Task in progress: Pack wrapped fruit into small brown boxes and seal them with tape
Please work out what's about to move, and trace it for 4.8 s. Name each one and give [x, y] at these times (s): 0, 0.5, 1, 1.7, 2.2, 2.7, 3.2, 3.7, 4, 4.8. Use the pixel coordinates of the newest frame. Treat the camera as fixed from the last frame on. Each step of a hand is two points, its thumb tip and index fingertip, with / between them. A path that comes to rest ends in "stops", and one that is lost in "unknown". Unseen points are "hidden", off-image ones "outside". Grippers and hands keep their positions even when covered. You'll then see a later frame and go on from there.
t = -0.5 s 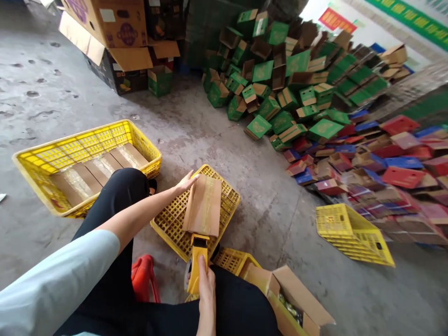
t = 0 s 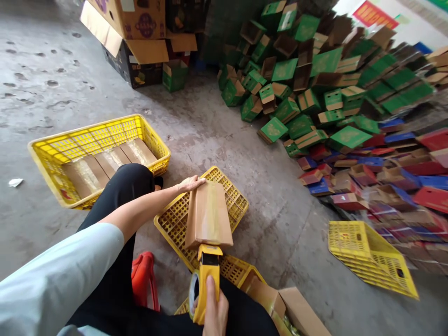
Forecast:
small brown cardboard box: [209, 215] [203, 237] [191, 229] [191, 227] [196, 226] [204, 227] [203, 227] [203, 225] [203, 224] [208, 211]
yellow tape dispenser: [206, 283] [225, 313] [223, 254] [224, 275] [218, 280] [218, 334] outside [208, 313] [206, 286] [217, 281]
left hand: [204, 179]/[198, 184] [195, 197]/[194, 195] [221, 221]/[232, 198] [210, 248]/[230, 213] [195, 249]/[228, 216] [198, 251]/[228, 214] [197, 250]/[228, 212] [197, 246]/[228, 210] [209, 236]/[228, 211] [229, 226]/[237, 198]
right hand: [212, 273]/[200, 285] [230, 296]/[228, 319] [224, 229]/[220, 248] [228, 253]/[222, 270] [220, 269]/[216, 283] [234, 321]/[218, 324] [223, 331]/outside [216, 305]/[206, 315] [211, 278]/[201, 287] [224, 284]/[209, 279]

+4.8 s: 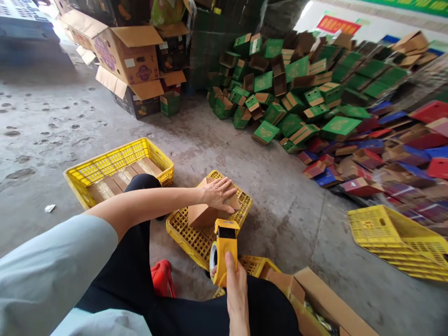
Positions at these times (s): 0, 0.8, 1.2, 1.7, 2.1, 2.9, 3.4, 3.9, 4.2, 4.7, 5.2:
small brown cardboard box: [211, 203] [211, 204] [209, 198] [211, 212] [201, 212] [204, 228] [206, 231] [207, 228] [205, 229] [203, 224] [206, 222]
yellow tape dispenser: [225, 252] [214, 252] [213, 224] [222, 255] [215, 221] [216, 225] [216, 229] [223, 244] [220, 244] [217, 241] [222, 251]
left hand: [231, 212]/[235, 189] [223, 213]/[234, 187] [220, 197]/[224, 173] [216, 220]/[223, 184] [204, 187]/[205, 176] [193, 217]/[205, 202] [195, 215]/[207, 203] [196, 214]/[208, 203] [198, 213]/[208, 204] [200, 219]/[211, 210] [202, 215]/[211, 208]
right hand: [229, 249]/[219, 255] [217, 246]/[207, 254] [216, 217]/[209, 225] [222, 247]/[219, 257] [213, 212]/[212, 223] [212, 213]/[215, 226] [214, 218]/[215, 230] [222, 232]/[224, 248] [220, 231]/[220, 245] [218, 228]/[216, 245] [222, 240]/[223, 256]

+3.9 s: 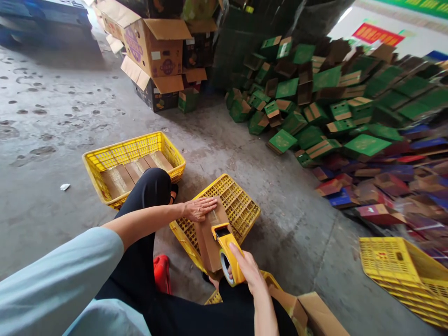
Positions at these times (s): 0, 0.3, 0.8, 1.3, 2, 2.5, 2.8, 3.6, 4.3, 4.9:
small brown cardboard box: [214, 233] [211, 234] [210, 229] [213, 228] [211, 222] [209, 216] [210, 216] [212, 217] [213, 209] [215, 209]
yellow tape dispenser: [230, 255] [227, 254] [224, 250] [228, 261] [223, 253] [220, 249] [222, 259] [221, 261] [222, 261] [223, 271]
left hand: [204, 218]/[217, 208] [206, 217]/[217, 209] [207, 223]/[219, 216] [210, 220]/[220, 214] [210, 220]/[221, 216] [203, 229]/[220, 220] unknown
right hand: [231, 241]/[230, 259] [228, 240]/[226, 255] [227, 237]/[222, 253] [230, 251]/[229, 267] [227, 239]/[221, 254] [222, 236]/[216, 248] [226, 249]/[220, 263] [223, 255]/[218, 266] [227, 253]/[218, 265] [225, 261]/[219, 269]

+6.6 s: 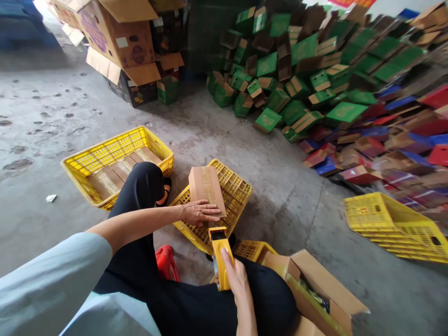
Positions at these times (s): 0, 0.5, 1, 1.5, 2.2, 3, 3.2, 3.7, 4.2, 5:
small brown cardboard box: [206, 194] [207, 196] [211, 210] [211, 229] [210, 201] [212, 186] [212, 188] [206, 196] [209, 213] [214, 214]
yellow tape dispenser: [221, 258] [222, 247] [231, 251] [240, 288] [238, 191] [240, 198] [241, 201] [229, 217] [236, 231] [248, 232]
left hand: [201, 225]/[218, 221] [202, 174]/[205, 172] [197, 174]/[199, 179] [209, 200]/[208, 197] [211, 200]/[220, 181] [218, 182]/[217, 167] [218, 184]/[217, 167] [204, 195]/[208, 173] [207, 219]/[208, 189] [210, 223]/[227, 194]
right hand: [222, 246]/[217, 259] [221, 233]/[219, 249] [228, 235]/[230, 253] [235, 263]/[244, 284] [239, 173]/[242, 193] [242, 189]/[240, 198] [241, 193]/[240, 198] [230, 198]/[230, 210] [238, 210]/[237, 220] [252, 218]/[251, 231]

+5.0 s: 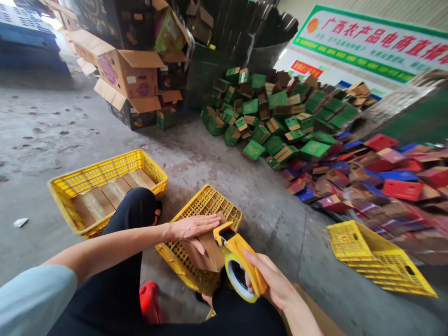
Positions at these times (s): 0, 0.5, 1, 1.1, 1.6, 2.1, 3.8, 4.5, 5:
small brown cardboard box: [207, 244] [212, 247] [210, 246] [212, 246] [216, 240] [217, 243] [197, 246] [189, 245] [189, 246]
yellow tape dispenser: [240, 263] [252, 276] [249, 274] [251, 275] [262, 295] [263, 297] [231, 266] [195, 230] [201, 239]
left hand: [202, 254]/[220, 222] [205, 256]/[223, 230] [210, 263]/[232, 242] [215, 258]/[233, 242] [212, 248]/[228, 237] [214, 276]/[240, 256] [186, 206]/[196, 224] [185, 207]/[188, 198] [187, 208]/[188, 198]
right hand: [244, 248]/[243, 262] [250, 266]/[251, 279] [251, 265]/[251, 278] [251, 265]/[250, 278] [263, 285]/[260, 296] [265, 289]/[262, 297] [224, 253]/[228, 269] [191, 219]/[192, 230] [197, 230]/[200, 242]

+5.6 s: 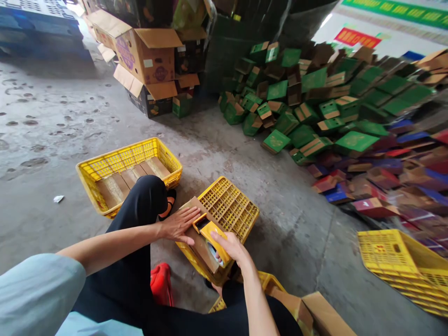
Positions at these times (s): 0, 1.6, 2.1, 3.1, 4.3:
small brown cardboard box: [200, 235] hidden [205, 236] hidden [209, 225]
yellow tape dispenser: [214, 241] hidden [235, 266] [238, 275] hidden

